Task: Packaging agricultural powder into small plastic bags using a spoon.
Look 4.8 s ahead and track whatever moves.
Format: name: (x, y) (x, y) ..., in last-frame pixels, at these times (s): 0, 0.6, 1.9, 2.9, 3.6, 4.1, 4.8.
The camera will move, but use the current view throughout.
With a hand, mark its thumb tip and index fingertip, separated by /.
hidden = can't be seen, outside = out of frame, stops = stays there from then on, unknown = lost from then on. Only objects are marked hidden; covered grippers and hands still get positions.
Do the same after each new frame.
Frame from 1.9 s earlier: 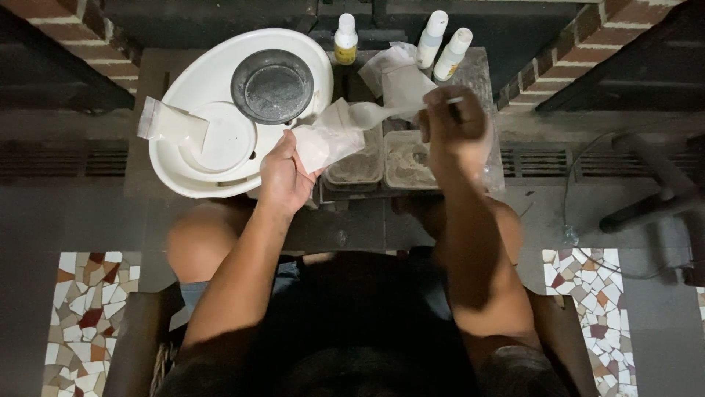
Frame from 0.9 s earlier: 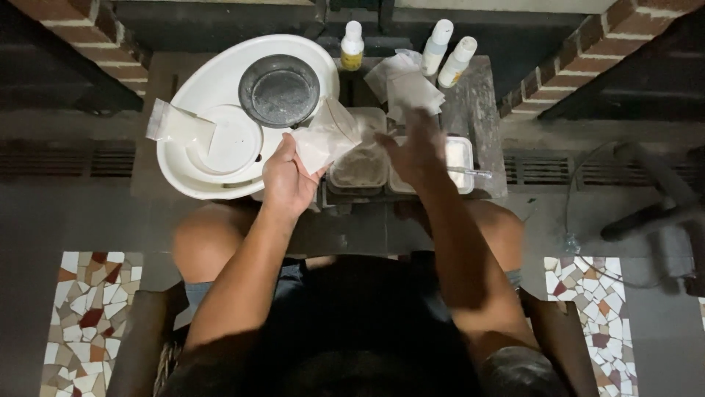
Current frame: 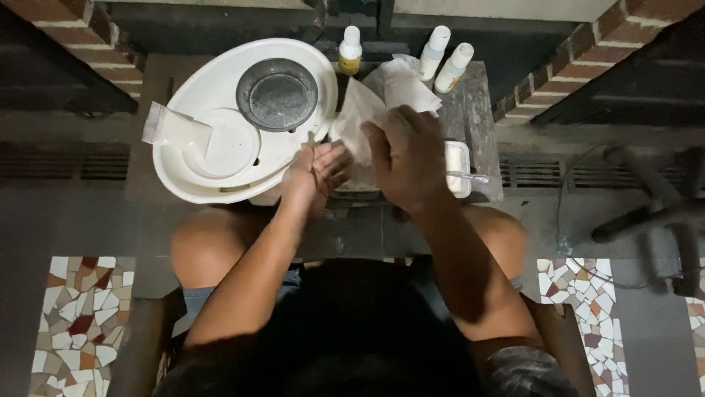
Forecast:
small clear zip bag with powder: (355, 119) (346, 130) (316, 109) (321, 119) (324, 124) (334, 131) (328, 126)
white plastic spoon: hidden hidden (382, 110) (385, 115) (418, 93) (401, 98) (398, 98)
left hand: (300, 143)/(329, 144) (320, 131)/(323, 144) (273, 105)/(290, 106) (276, 113)/(288, 116) (282, 111)/(295, 116) (291, 118)/(305, 122) (280, 118)/(297, 117)
right hand: (364, 125)/(380, 133) (365, 121)/(368, 126) (384, 108)/(388, 106) (393, 107)/(389, 110) (469, 73)/(458, 92) (439, 79)/(421, 92) (438, 86)/(424, 97)

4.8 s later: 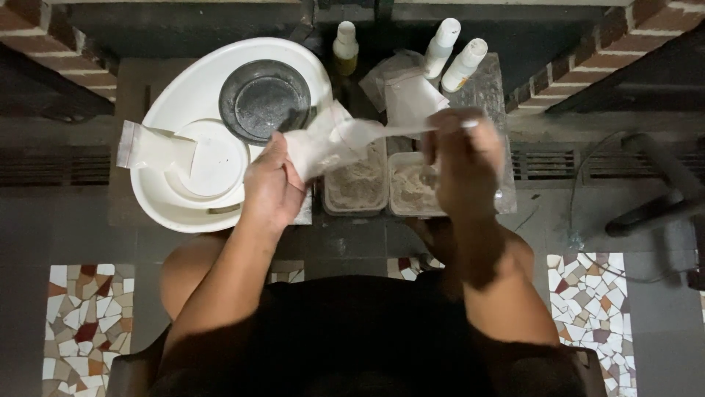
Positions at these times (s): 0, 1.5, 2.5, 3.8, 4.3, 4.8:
small clear zip bag with powder: (322, 143) (310, 139) (318, 148) (311, 132) stops
white plastic spoon: (400, 130) (396, 129) (420, 126) (399, 129) (392, 131) (387, 136)
left hand: (268, 139)/(287, 135) (263, 135)/(291, 130) (269, 133)/(302, 130) (269, 130)/(295, 124) (269, 129)/(302, 120) (271, 128)/(303, 122)
right hand: (447, 116)/(430, 128) (401, 123)/(399, 125) (472, 102)/(458, 117) (430, 116)/(418, 119) (400, 123)/(400, 126) (396, 125)/(396, 127)

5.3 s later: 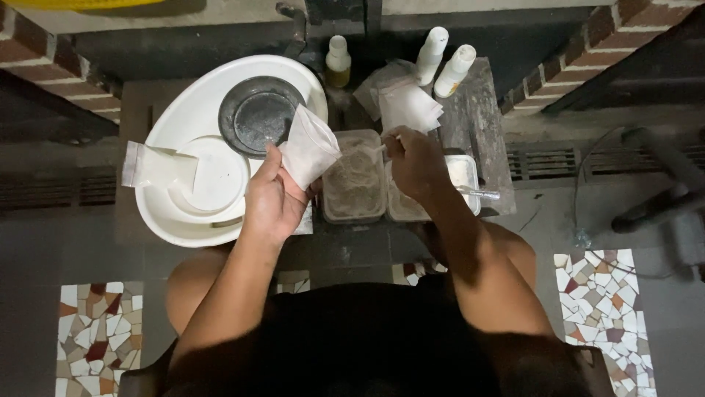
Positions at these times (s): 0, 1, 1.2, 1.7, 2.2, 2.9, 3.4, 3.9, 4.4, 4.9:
small clear zip bag with powder: (308, 148) (324, 158) (330, 160) (335, 155) (308, 145) stops
white plastic spoon: (381, 147) (412, 129) (406, 134) (383, 143) (399, 134) (356, 147) (378, 140) (378, 141) (378, 147) (376, 152)
left hand: (268, 142)/(300, 133) (283, 148)/(310, 145) (282, 147)/(312, 145) (282, 154)/(314, 155) (265, 147)/(294, 140) (260, 145)/(291, 138) (263, 147)/(293, 139) (261, 148)/(293, 138) (260, 148)/(291, 139) (257, 149)/(283, 138)
right hand: (389, 136)/(389, 139) (461, 100)/(446, 112) (441, 111)/(426, 129) (404, 139)/(396, 139) (440, 121)/(422, 127) (361, 153)/(360, 146) (378, 144)/(388, 152) (378, 143)/(379, 137) (375, 151)/(390, 162) (371, 152)/(386, 160)

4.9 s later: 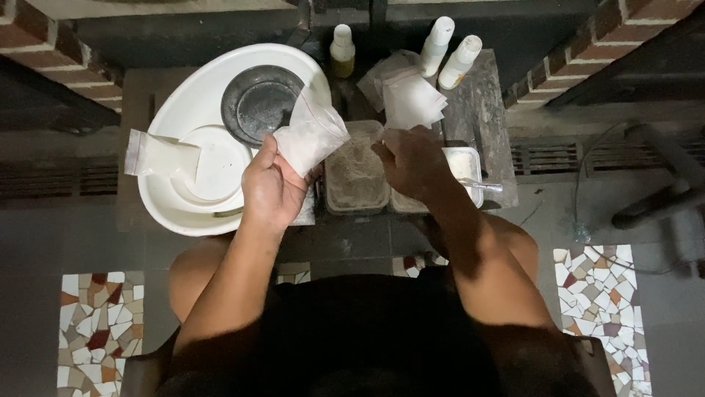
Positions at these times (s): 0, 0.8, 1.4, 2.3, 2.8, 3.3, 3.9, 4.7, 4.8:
white plastic spoon: (380, 142) (364, 168) (353, 174) (353, 157) (359, 134) (353, 122) (351, 124) (380, 132) (380, 133)
right hand: (375, 142)/(389, 150) (352, 168)/(375, 179) (343, 175)/(367, 187) (347, 159)/(347, 171) (362, 132)/(358, 144) (364, 123)/(357, 121) (365, 122)/(363, 115) (378, 129)/(390, 142) (375, 132)/(388, 143)

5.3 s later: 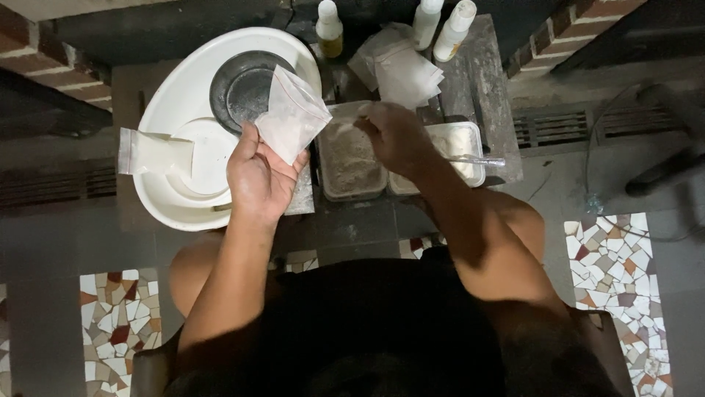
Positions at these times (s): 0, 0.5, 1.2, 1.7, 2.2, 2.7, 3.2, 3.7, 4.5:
small clear zip bag with powder: (292, 115) (293, 116) (300, 122) (303, 128) (320, 139) (322, 134) (272, 117) (272, 121) (289, 125)
white plastic spoon: (361, 118) (375, 104) (381, 108) (411, 91) (406, 95) (363, 122) (391, 101) (374, 114) (377, 109)
left hand: (244, 120)/(280, 114) (245, 121)/(281, 115) (247, 122)/(282, 118) (252, 123)/(280, 120) (270, 127)/(299, 120) (262, 127)/(308, 127) (217, 127)/(266, 118) (220, 120)/(264, 117) (240, 120)/(275, 123)
right hand: (351, 116)/(367, 127) (369, 101)/(378, 111) (389, 90)/(395, 92) (450, 78)/(453, 84) (447, 63)/(444, 79) (372, 114)/(367, 119) (438, 78)/(430, 86) (382, 96)/(386, 102) (394, 83)/(394, 96)

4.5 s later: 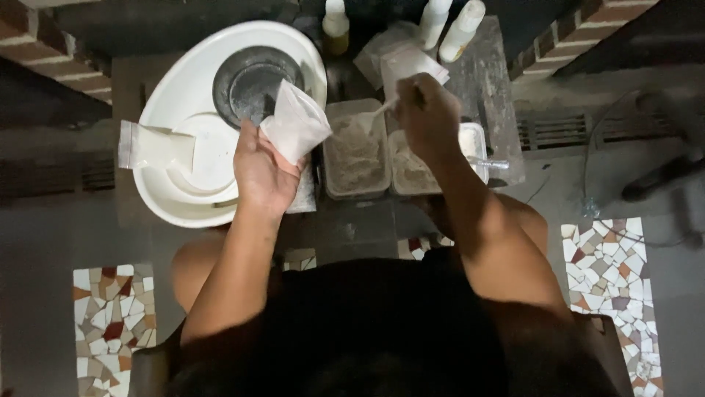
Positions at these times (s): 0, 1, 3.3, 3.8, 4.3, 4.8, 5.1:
small clear zip bag with powder: (295, 122) (325, 131) (282, 107) (289, 112) stops
white plastic spoon: (383, 108) (400, 96) hidden (374, 125) (371, 127) (377, 119) (378, 116)
left hand: (246, 116)/(282, 120) (271, 121)/(303, 113) (229, 107)/(272, 111) (231, 111)/(274, 117) stops
right hand: (401, 83)/(401, 96) (441, 67)/(437, 83) unknown

